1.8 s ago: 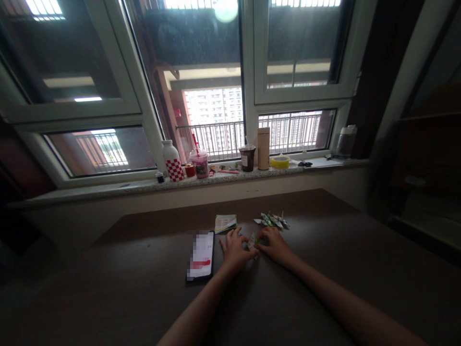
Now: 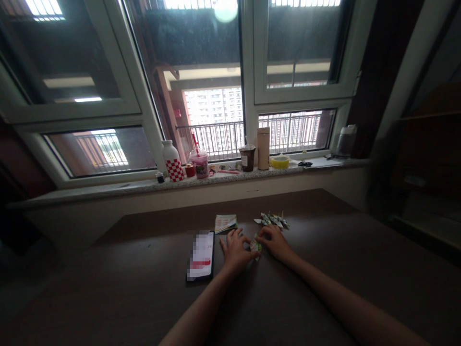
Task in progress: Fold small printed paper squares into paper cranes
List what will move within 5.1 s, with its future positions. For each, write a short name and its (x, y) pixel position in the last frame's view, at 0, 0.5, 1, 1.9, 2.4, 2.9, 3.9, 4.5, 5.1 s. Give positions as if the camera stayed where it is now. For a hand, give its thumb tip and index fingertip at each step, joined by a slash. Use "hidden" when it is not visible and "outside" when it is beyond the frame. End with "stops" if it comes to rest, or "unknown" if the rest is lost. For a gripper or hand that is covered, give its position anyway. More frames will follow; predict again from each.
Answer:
left hand: (258, 253)/(251, 247) (259, 253)/(252, 247) (257, 250)/(252, 243) (251, 245)/(252, 244) (254, 247)/(251, 245) (250, 246)/(251, 247) (255, 247)/(255, 247) (255, 248)/(256, 249) (250, 243)/(251, 243)

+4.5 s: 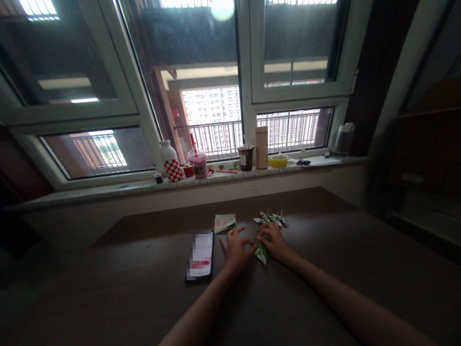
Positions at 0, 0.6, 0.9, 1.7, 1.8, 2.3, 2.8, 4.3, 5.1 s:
right hand: (257, 237)/(258, 240) (257, 242)/(257, 241) (260, 242)/(259, 242) (257, 243)/(258, 241) (257, 242)/(258, 241) (258, 243)/(257, 241) (259, 247)/(257, 242) (262, 254)/(258, 244) (257, 242)/(259, 240)

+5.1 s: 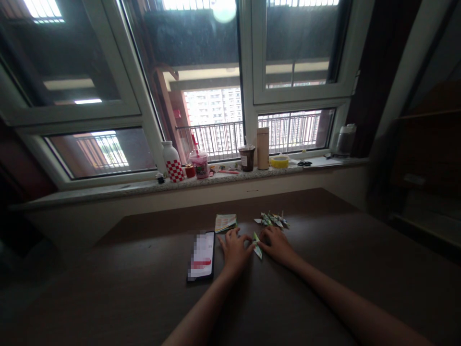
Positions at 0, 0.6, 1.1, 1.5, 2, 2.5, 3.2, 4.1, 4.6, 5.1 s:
left hand: (254, 244)/(252, 242) (252, 241)/(253, 243) (254, 240)/(253, 242) (255, 242)/(254, 244) (254, 242)/(253, 245) (253, 240)/(253, 239) (253, 240)/(252, 241) (250, 237)/(249, 238) (249, 235)/(250, 236) (246, 233)/(248, 234)

